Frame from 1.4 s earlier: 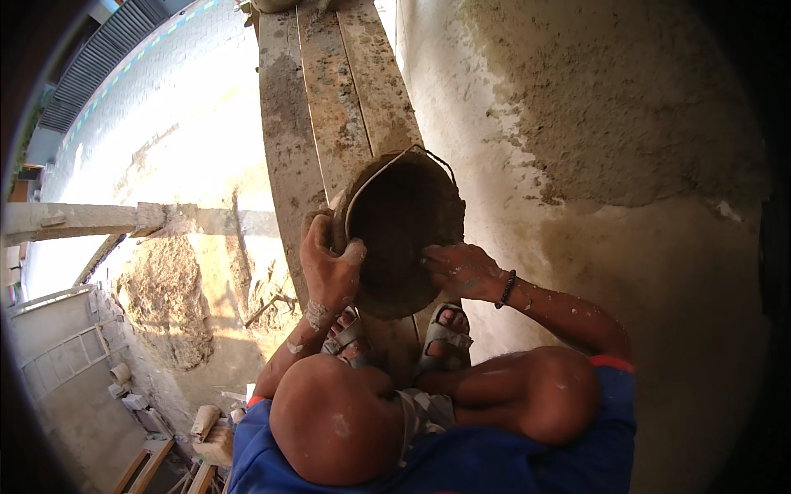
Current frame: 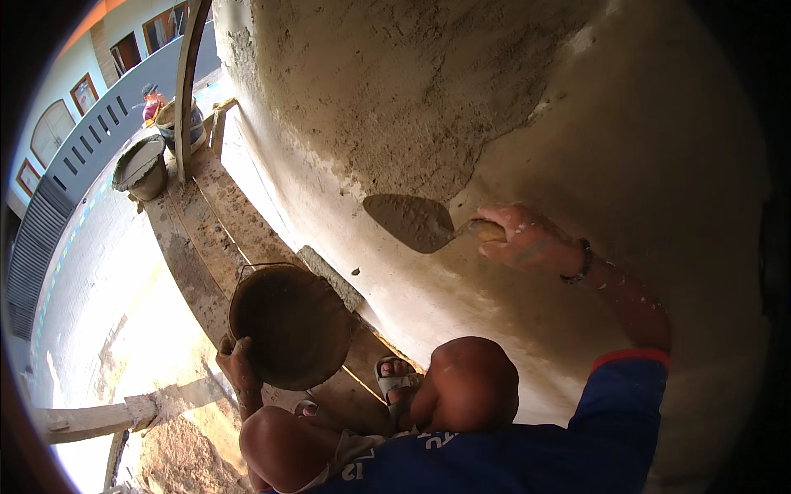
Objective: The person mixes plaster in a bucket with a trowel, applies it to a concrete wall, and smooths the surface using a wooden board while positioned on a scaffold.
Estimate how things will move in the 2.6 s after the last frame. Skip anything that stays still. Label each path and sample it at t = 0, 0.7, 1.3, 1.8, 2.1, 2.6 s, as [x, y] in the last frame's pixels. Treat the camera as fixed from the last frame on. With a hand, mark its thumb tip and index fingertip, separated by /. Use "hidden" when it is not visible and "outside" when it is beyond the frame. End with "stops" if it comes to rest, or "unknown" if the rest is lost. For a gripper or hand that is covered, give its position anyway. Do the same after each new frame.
black plaster bucket with wire handle: [290, 326] [302, 328] [304, 285] [294, 263] [299, 249] [322, 239]
steel trowel with wooden handle: [426, 225] [323, 333] [348, 243] [642, 47] [526, 86] [359, 230]
left hand: [246, 341]/[245, 337] [268, 335]/[259, 327] [247, 285]/[242, 262] [229, 255]/[230, 237] [233, 233]/[232, 214] [266, 218]/[258, 195]
right hand: [486, 252]/[477, 218] [351, 337]/[345, 331] [424, 266]/[410, 230] [654, 75]/[645, 49] [591, 136]/[580, 93] [403, 250]/[395, 237]

